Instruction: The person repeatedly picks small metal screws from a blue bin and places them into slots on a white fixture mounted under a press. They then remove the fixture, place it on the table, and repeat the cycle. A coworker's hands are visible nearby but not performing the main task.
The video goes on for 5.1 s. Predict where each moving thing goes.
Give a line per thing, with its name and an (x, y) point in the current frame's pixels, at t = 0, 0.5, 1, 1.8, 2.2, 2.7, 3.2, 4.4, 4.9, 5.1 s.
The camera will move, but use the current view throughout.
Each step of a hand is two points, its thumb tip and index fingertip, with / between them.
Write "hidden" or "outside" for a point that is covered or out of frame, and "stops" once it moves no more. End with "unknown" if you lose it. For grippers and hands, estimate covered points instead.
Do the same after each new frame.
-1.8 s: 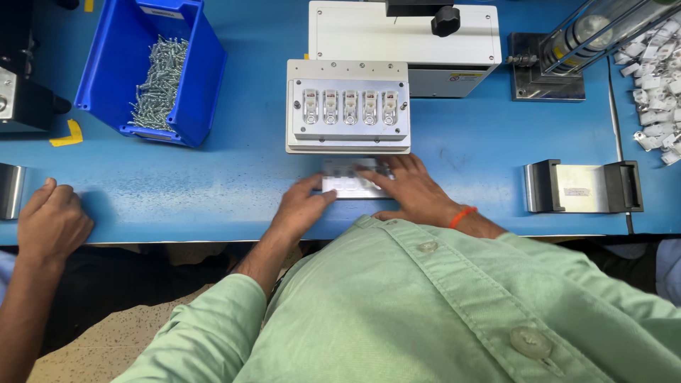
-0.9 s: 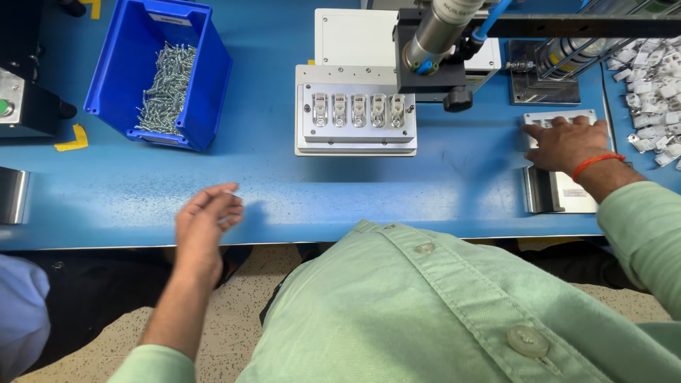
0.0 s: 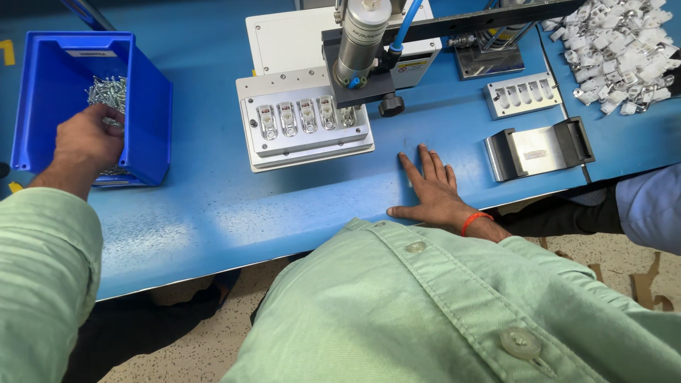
bunch of small metal screws: hidden (109, 140) (76, 121) hidden hidden (84, 127) (91, 128) (104, 135) (93, 124) (81, 121)
left hand: (126, 139)/(121, 124) (111, 136)/(100, 132) (73, 123)/(63, 104) (123, 139)/(124, 127) (123, 135)/(118, 128) (70, 121)/(76, 110) (72, 120)/(86, 110) (101, 119)/(97, 126) (84, 120)/(86, 115) (66, 111)/(79, 110)

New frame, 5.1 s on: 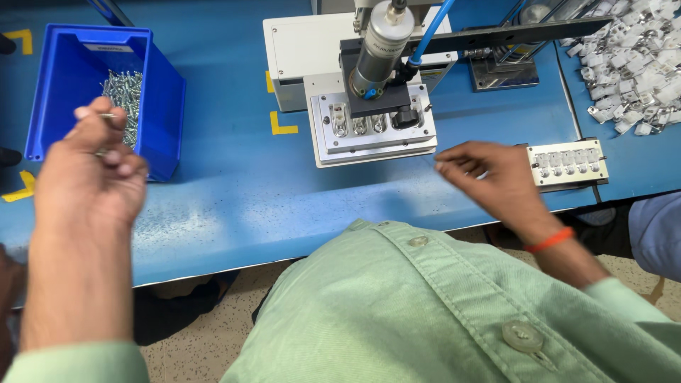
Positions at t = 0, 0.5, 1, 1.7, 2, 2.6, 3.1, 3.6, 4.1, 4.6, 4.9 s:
bunch of small metal screws: (105, 119) (395, 140) (374, 178) (372, 183) (344, 195) (304, 212) (279, 192) (285, 158) (294, 150) (264, 135) (259, 151)
left hand: (91, 109)/(104, 109) (391, 115)/(413, 129) (394, 148)/(409, 149) (374, 148)/(396, 164) (412, 133)/(432, 155) (311, 212)/(319, 189) (292, 198)/(296, 182) (297, 173)/(292, 157) (293, 155)/(303, 146) (276, 142)/(278, 125) (268, 158)/(265, 145)
right hand: (440, 169)/(439, 159) (402, 152)/(407, 132) (465, 97)/(468, 86) (436, 105)/(437, 79) (422, 151)/(418, 133) (369, 113)/(370, 104) (346, 118)/(344, 111) (309, 147)/(297, 129) (311, 155)/(306, 143) (324, 115)/(325, 110) (315, 123)/(317, 113)

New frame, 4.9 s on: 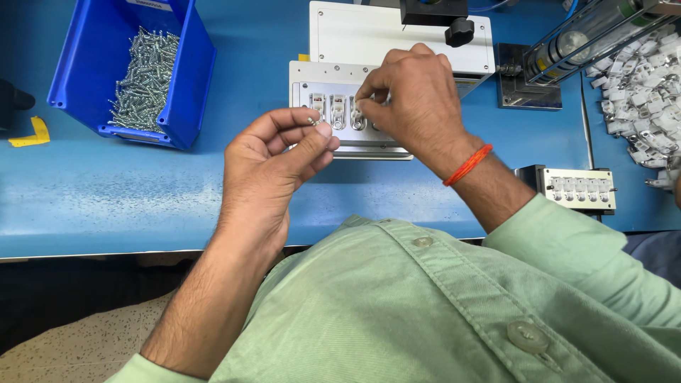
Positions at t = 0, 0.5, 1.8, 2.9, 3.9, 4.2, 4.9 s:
metal fixture with white parts: (356, 114) (356, 114) (356, 114) (356, 114) (317, 84) (200, 76) (115, 76)
bunch of small metal screws: (314, 121) (349, 120) (313, 144) hidden hidden hidden hidden
left hand: (324, 129)/(319, 116) (349, 129)/(338, 104) (311, 151)/(304, 141) (265, 145)/(260, 132) (324, 142)/(332, 145) (201, 97)/(215, 96) (102, 86)/(112, 85)
right hand: (363, 103)/(366, 93) (357, 124)/(344, 110) (342, 106)/(346, 89) (327, 107)/(329, 97) (347, 132)/(341, 49) (251, 163)/(224, 18) (525, 206)/(527, 154)

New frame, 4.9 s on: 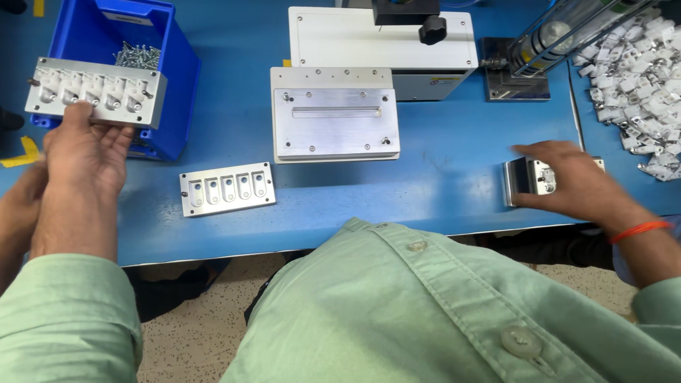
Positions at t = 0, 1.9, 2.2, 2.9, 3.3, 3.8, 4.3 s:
metal fixture with white parts: (96, 93) outside outside hidden hidden hidden hidden
metal fixture with white parts: (564, 176) (356, 112) stops
empty five-slot metal plate: (228, 189) (228, 189) (234, 185) (418, 156) (461, 145) (554, 118) (554, 118)
left hand: (83, 103)/(95, 102) (318, 204)/(261, 147) (222, 198)/(171, 194) (358, 217)/(359, 202) (286, 214)/(286, 202) (121, 127)/(122, 130) (153, 95)/(149, 79)

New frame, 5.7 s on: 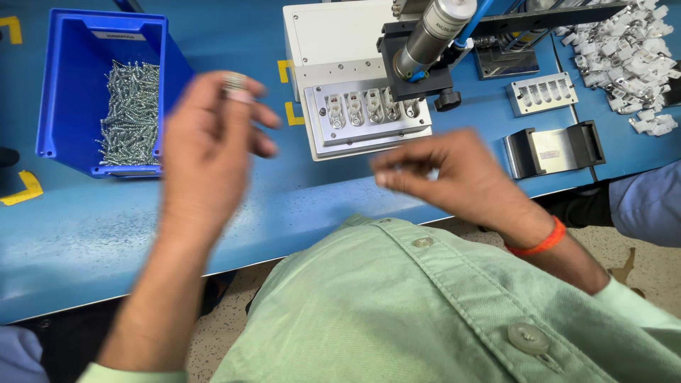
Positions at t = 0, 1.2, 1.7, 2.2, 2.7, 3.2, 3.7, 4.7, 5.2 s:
bunch of small metal screws: (233, 83) (427, 88) (486, 95) (512, 101) (472, 133) (414, 178) (419, 183) (424, 166) (433, 168)
small metal screw: hidden hidden (517, 143) (538, 106) (527, 131) (513, 97) (503, 73) (492, 88) (490, 94)
left hand: (243, 93)/(257, 92) (426, 100)/(433, 93) (497, 101)/(500, 98) (534, 105)/(522, 103) (477, 119)/(478, 109) (413, 164)/(425, 160) (421, 166)/(427, 161) (439, 167)/(432, 154) (432, 158)/(434, 150)
right hand: (391, 184)/(384, 172) (465, 85)/(457, 85) (527, 91)/(500, 101) (566, 91)/(544, 98) (544, 118)/(536, 113) (497, 134)/(475, 123) (501, 80)/(499, 64) (501, 87)/(499, 83) (497, 92)/(498, 88)

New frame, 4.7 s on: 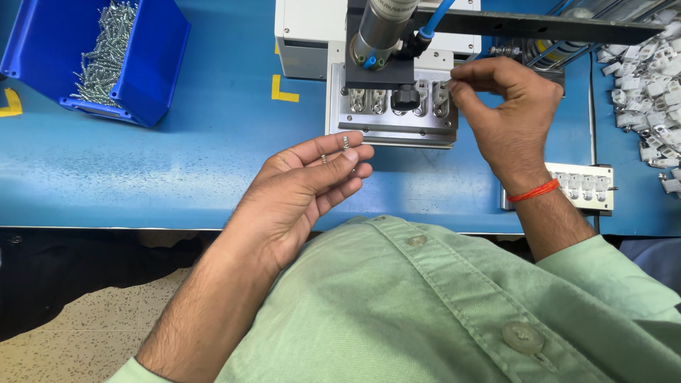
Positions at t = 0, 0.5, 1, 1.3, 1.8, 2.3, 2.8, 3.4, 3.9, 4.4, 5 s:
bunch of small metal screws: (343, 151) (352, 155) (345, 149) (329, 122) (332, 88) (248, 105) (256, 114) (288, 101) (247, 83) (255, 91) (251, 84)
left hand: (351, 154)/(360, 141) (347, 143)/(361, 136) (331, 135)/(349, 135) (311, 111)/(326, 108) (314, 80)/(332, 68) (231, 92)/(242, 88) (262, 126)/(268, 110) (287, 110)/(290, 103) (249, 92)/(257, 85) (255, 97)/(265, 92) (240, 79)/(257, 73)
right hand: (459, 82)/(456, 77) (456, 87)/(457, 84) (451, 93)/(456, 86) (463, 74)/(483, 58) (330, 119)/(332, 98) (357, 73)/(358, 67) (332, 88)/(330, 67) (300, 98)/(304, 95) (329, 78)/(335, 70) (319, 83)/(320, 70) (293, 72)/(297, 69)

